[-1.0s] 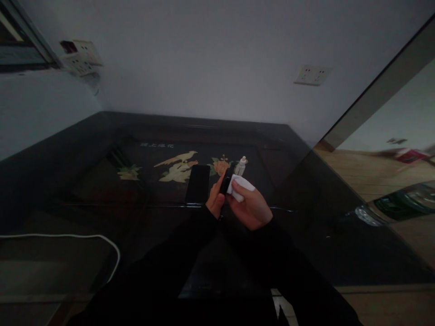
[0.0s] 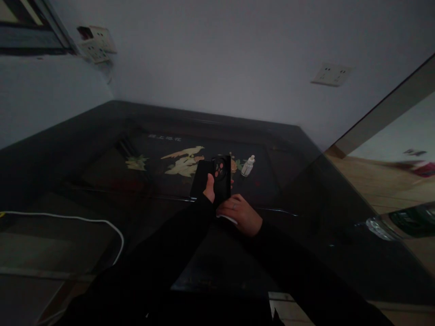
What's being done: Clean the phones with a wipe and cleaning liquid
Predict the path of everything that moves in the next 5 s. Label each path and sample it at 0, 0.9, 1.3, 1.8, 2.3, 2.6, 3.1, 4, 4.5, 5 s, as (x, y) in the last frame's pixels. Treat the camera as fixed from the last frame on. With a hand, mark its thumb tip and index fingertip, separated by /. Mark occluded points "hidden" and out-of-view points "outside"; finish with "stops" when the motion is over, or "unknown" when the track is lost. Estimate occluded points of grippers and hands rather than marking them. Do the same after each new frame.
dark phone with round camera: (222, 184) (223, 185) (225, 185) (226, 185) (231, 192) (231, 192) (231, 192) (235, 191) stops
white wipe: (228, 218) (229, 212) (228, 213) (226, 211) (239, 186) (232, 201) (228, 209) (234, 224) (261, 180) (235, 207)
left hand: (206, 168)/(221, 167) (208, 171)/(224, 169) (212, 174)/(227, 169) (218, 170)/(234, 179) (229, 177)/(240, 186) unknown
right hand: (224, 213)/(216, 215) (229, 211)/(218, 213) (229, 210)/(220, 211) (230, 211)/(223, 212) (247, 193)/(238, 189) (235, 213)/(228, 210) (234, 211)/(227, 211) (232, 220)/(220, 218) (261, 184)/(252, 179) (240, 208)/(233, 206)

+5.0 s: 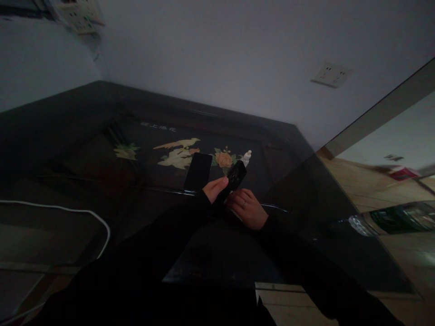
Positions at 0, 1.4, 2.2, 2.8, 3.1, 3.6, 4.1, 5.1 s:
dark phone with round camera: (229, 187) (231, 185) (229, 191) (226, 201) (226, 199) (228, 198) (230, 189) (229, 192)
white wipe: (229, 201) hidden (243, 191) (243, 176) (244, 175) (240, 174) stops
left hand: (229, 178)/(237, 180) (230, 177)/(235, 181) (229, 178)/(235, 186) (225, 176)/(245, 197) (224, 176)/(243, 195) (223, 175)/(245, 192) (227, 178)/(228, 163) (223, 174)/(233, 168)
right hand: (234, 203)/(227, 200) (238, 196)/(231, 194) (245, 191)/(237, 190) (246, 180)/(236, 175) (246, 184)/(237, 178) (241, 178)/(232, 168) (246, 176)/(238, 164) (241, 174)/(237, 163)

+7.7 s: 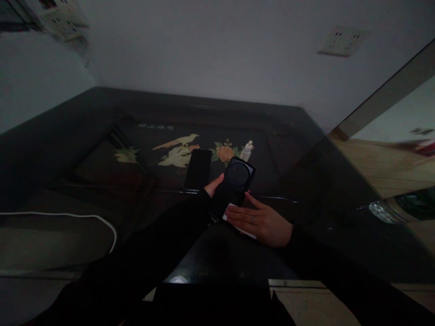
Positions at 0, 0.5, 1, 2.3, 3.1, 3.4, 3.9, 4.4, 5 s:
dark phone with round camera: (232, 189) (231, 187) (227, 184) (220, 178) hidden hidden (227, 183) (224, 184) (230, 185)
white wipe: (235, 220) (235, 202) (231, 187) (224, 172) (228, 179) (228, 178) (225, 167) (228, 165) (254, 177)
left hand: (224, 176)/(240, 176) (226, 173)/(236, 174) (214, 170)/(231, 169) (211, 167)/(216, 157) unknown
right hand: (239, 228)/(224, 222) (238, 209)/(226, 196) (229, 201)/(222, 185) (224, 179)/(222, 163) (230, 189)/(225, 172) (231, 189)/(227, 171) (231, 173)/(224, 156) (226, 172)/(225, 153) (259, 180)/(249, 166)

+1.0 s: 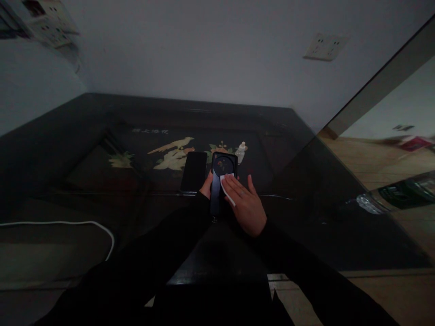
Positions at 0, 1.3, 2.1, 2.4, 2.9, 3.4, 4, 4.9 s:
dark phone with round camera: (223, 186) (216, 179) hidden hidden (223, 184) (220, 185) (225, 186) (226, 188)
white wipe: (227, 187) (220, 174) (223, 180) (223, 180) (220, 168) (223, 166) (248, 177) (227, 183)
left hand: (210, 172)/(226, 170) (206, 169)/(211, 159) unknown
right hand: (226, 202)/(218, 186) (220, 181)/(218, 165) (226, 189)/(221, 173) (227, 190)/(222, 172) (226, 174)/(218, 158) (221, 173)/(219, 155) (253, 179)/(243, 167) (231, 188)/(222, 187)

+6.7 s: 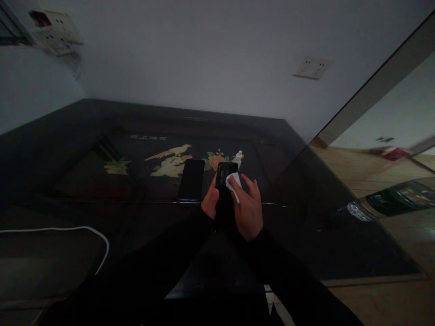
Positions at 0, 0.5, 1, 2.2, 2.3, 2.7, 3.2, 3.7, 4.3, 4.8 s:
white wipe: (234, 185) (229, 185) (226, 178) (256, 172) (235, 177) (227, 185) (267, 169) (224, 186) (239, 173) (234, 184)
right hand: (234, 193)/(228, 177) (231, 192)/(218, 181) (229, 182)/(221, 170) (250, 174)/(246, 165) (242, 180)/(230, 169) (236, 192)/(218, 182) (265, 177)/(262, 156) (233, 194)/(214, 180) (248, 183)/(236, 168) (242, 189)/(226, 181)

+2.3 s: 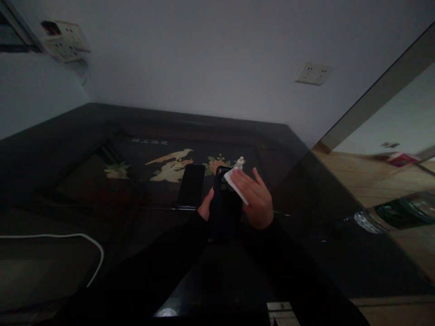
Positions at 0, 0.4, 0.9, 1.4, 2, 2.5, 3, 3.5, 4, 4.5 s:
white wipe: (235, 185) (227, 192) (269, 177) (224, 194) (239, 181) (234, 192) (224, 187) (236, 181) (225, 184) (254, 175)
left hand: (215, 185)/(234, 183) (215, 188)/(223, 180) (213, 186)/(237, 192) unknown
right hand: (242, 188)/(231, 176) (236, 200)/(218, 190) (267, 186)/(264, 164) (233, 202)/(214, 187) (249, 191)/(237, 176) (243, 197)/(227, 188) (228, 196)/(215, 183) (242, 188)/(232, 169) (228, 193)/(221, 176) (253, 185)/(247, 167)

